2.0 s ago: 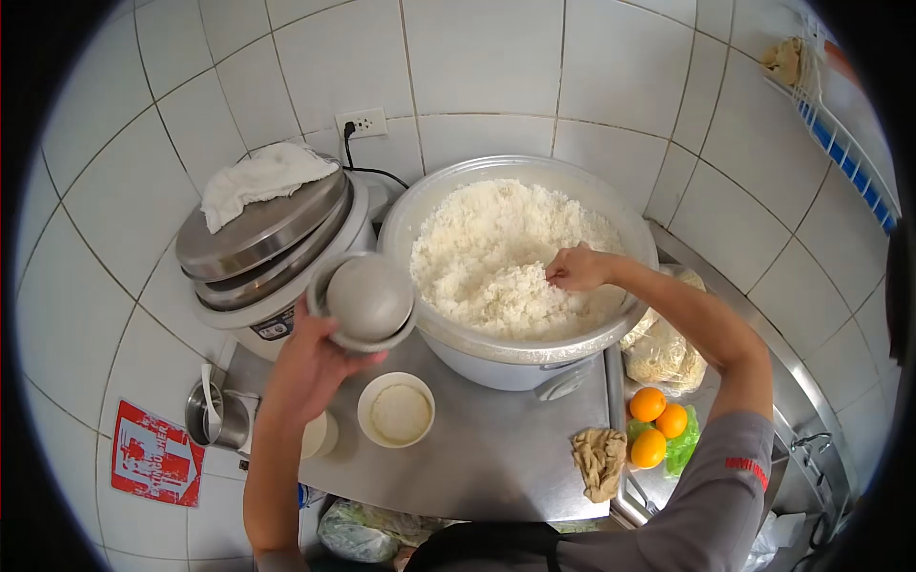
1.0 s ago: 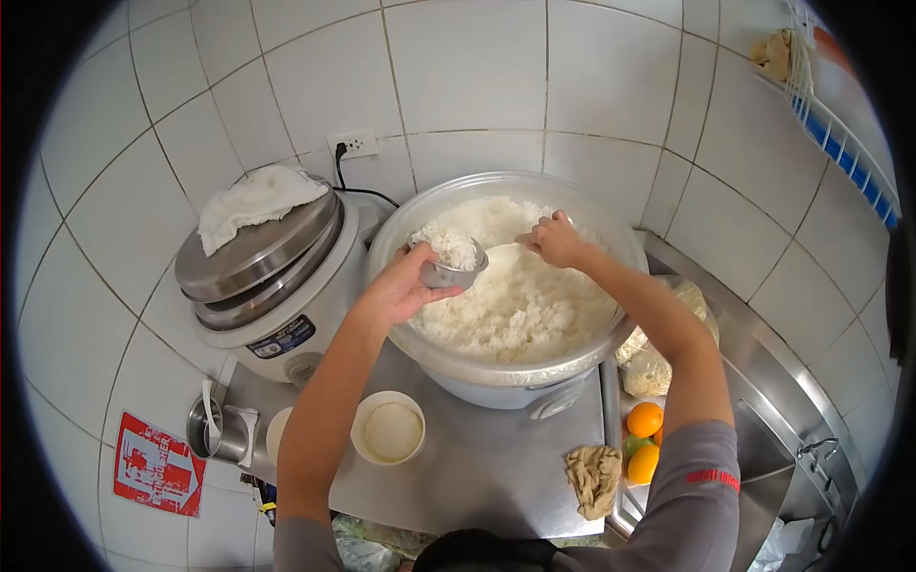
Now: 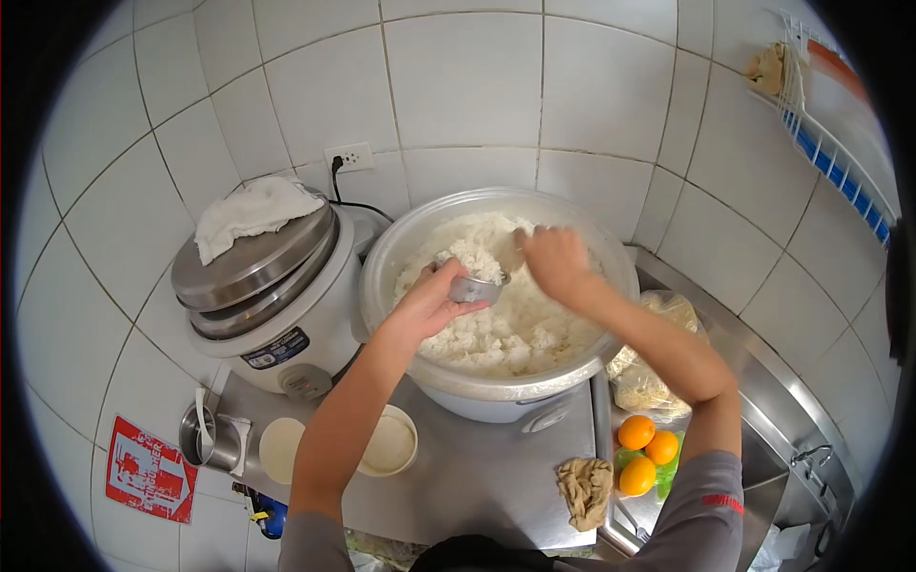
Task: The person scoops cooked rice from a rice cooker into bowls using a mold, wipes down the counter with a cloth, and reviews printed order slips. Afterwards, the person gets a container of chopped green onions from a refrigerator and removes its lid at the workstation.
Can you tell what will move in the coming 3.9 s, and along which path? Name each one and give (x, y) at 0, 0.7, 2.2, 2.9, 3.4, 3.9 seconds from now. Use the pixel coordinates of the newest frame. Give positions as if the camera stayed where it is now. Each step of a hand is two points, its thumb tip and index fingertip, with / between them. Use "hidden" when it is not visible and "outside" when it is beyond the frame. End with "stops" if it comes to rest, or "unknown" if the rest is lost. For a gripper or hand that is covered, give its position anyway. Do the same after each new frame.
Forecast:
small metal rice mold: (469, 279) (497, 263) (486, 259) (421, 252) (450, 263) (481, 260)
white plastic rice paddle: (515, 257) (521, 233) (514, 245) (521, 309) (540, 214) (508, 241)
left hand: (465, 270)/(462, 267) (456, 246)/(484, 246) (451, 241)/(491, 234) (371, 233)/(415, 223) (399, 243)/(444, 241) (440, 238)/(485, 237)
right hand: (537, 251)/(528, 241) (538, 257)/(525, 249) (549, 247)/(565, 269) (543, 303)/(538, 308) (557, 217)/(553, 209) (559, 275)/(536, 257)

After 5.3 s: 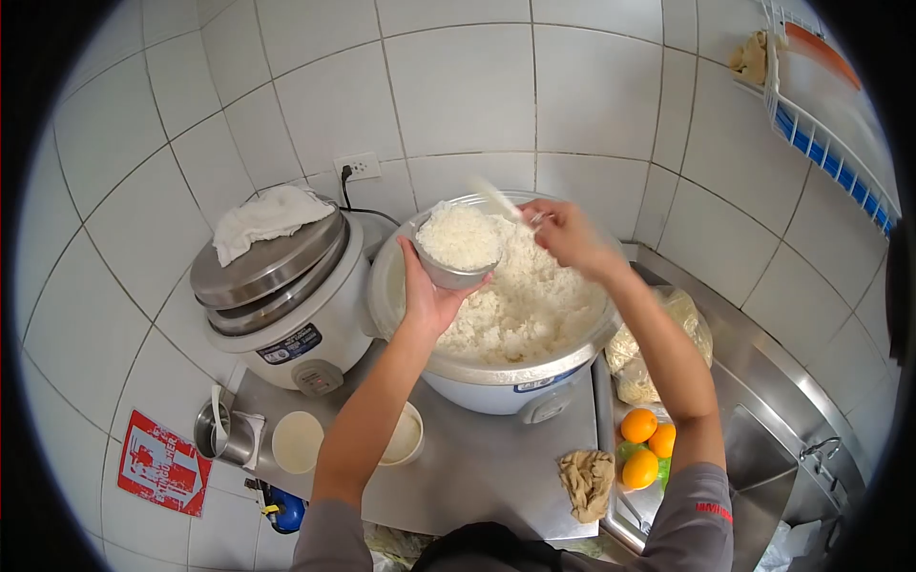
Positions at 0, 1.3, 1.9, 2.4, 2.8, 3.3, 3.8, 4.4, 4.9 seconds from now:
small metal rice mold: (458, 246) (451, 274) (437, 272) (433, 261) (436, 263) (453, 272) (415, 279) (289, 444) (300, 446)
white plastic rice paddle: (502, 202) (467, 240) (450, 255) (487, 229) (471, 257) (455, 261) (501, 245) (442, 282) (320, 389)
left hand: (398, 235)/(450, 226) (408, 256)/(447, 249) (388, 257)/(429, 243) (381, 252)/(431, 238) (382, 259)/(418, 239) (395, 261)/(445, 244) (356, 289)/(401, 259) (305, 441)/(280, 422) (317, 443)/(312, 439)
right hand: (533, 233)/(516, 220) (513, 263)/(494, 252) (495, 272)/(478, 261) (519, 248)/(499, 238) (514, 285)/(497, 276) (498, 260)/(484, 252) (515, 256)/(507, 243) (469, 296)/(466, 288) (353, 413)/(351, 392)

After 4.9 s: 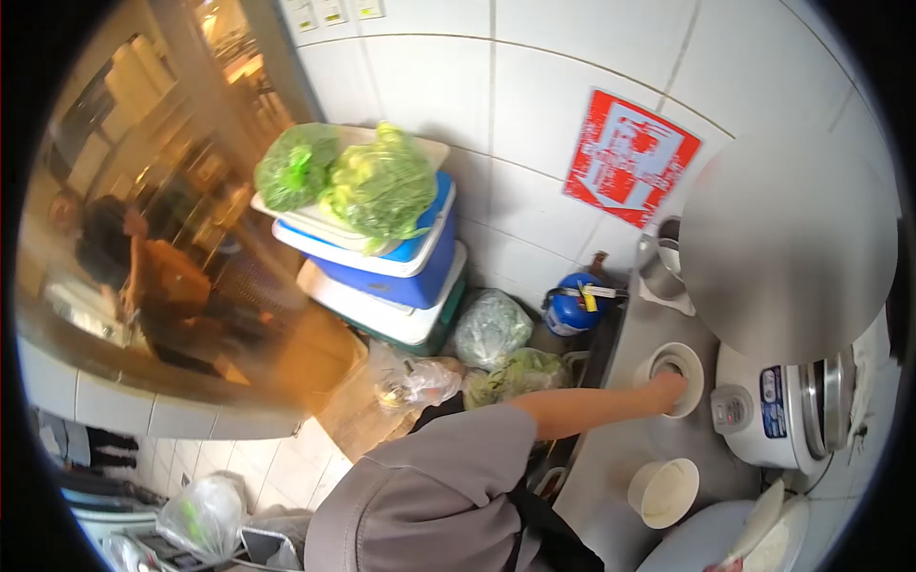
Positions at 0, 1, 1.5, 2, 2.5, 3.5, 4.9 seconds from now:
small metal rice mold: (668, 375) (614, 323) (576, 323) (606, 339) (621, 340) (687, 219) (679, 258)
white plastic rice paddle: (757, 523) (702, 358) (682, 363) (720, 361) (680, 323) (784, 245) (683, 275)
white plastic rice scoop: (691, 259) (691, 259) (691, 259) (691, 259) (691, 259) (717, 247) (710, 272)
left hand: (670, 399)/(673, 392) (609, 350)/(601, 320) (576, 330)/(563, 299) (606, 338)/(599, 314) (608, 328)/(615, 316) (685, 222)/(677, 187) unknown
right hand: (730, 565)/(741, 551) (684, 391)/(700, 389) (665, 399)/(677, 384) (692, 397)/(705, 392) (649, 354)/(664, 357) (749, 236)/(750, 247) unknown

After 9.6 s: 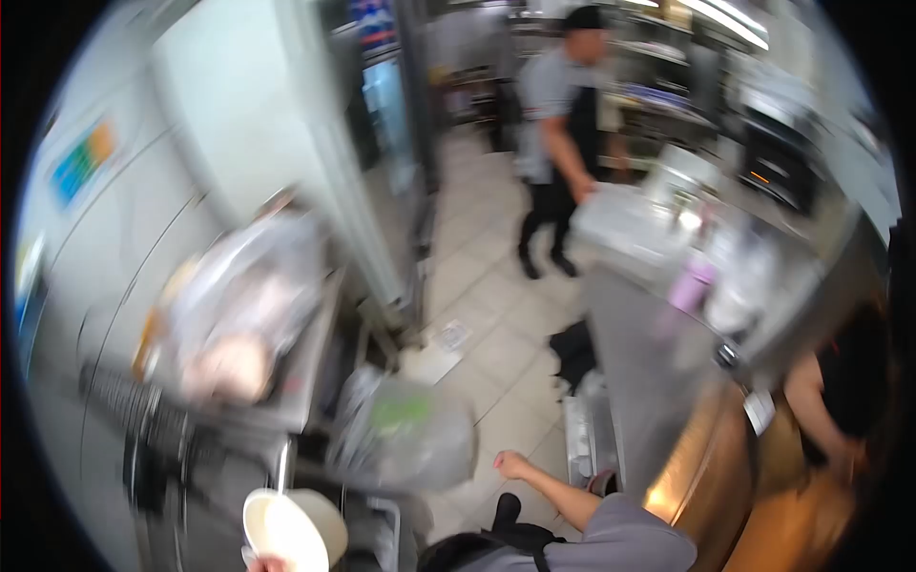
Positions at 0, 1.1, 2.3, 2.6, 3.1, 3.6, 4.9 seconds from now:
white paper bowl: (292, 531) hidden hidden hidden hidden outside (529, 454)
white paper bowl: hidden hidden hidden hidden hidden outside (506, 379)
right hand: (497, 466)/(494, 466) outside outside outside outside unknown

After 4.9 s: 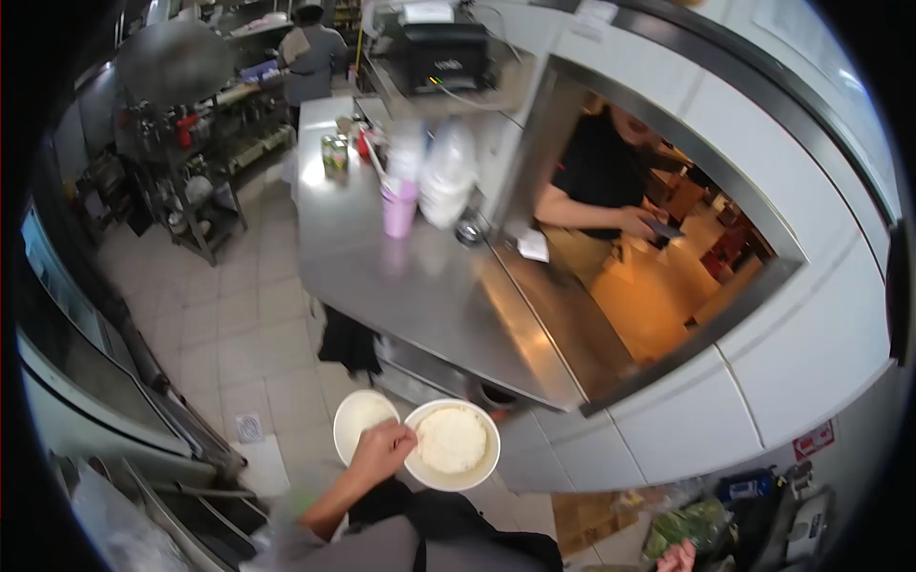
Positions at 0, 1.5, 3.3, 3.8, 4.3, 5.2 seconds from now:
white paper bowl: (451, 445) (164, 247) (244, 125) (259, 116) (276, 108) (284, 93)
white paper bowl: (364, 425) (138, 264) (228, 120) hidden hidden (272, 85)
beige wiping cloth: hidden (298, 102) (307, 80) (313, 88) (321, 98) (333, 75)
left hand: (411, 441)/(411, 440) (149, 257)/(152, 258) (235, 122)/(236, 125) unknown
right hand: (681, 555)/(674, 560) (254, 190)/(255, 183) (300, 100)/(312, 98) unknown

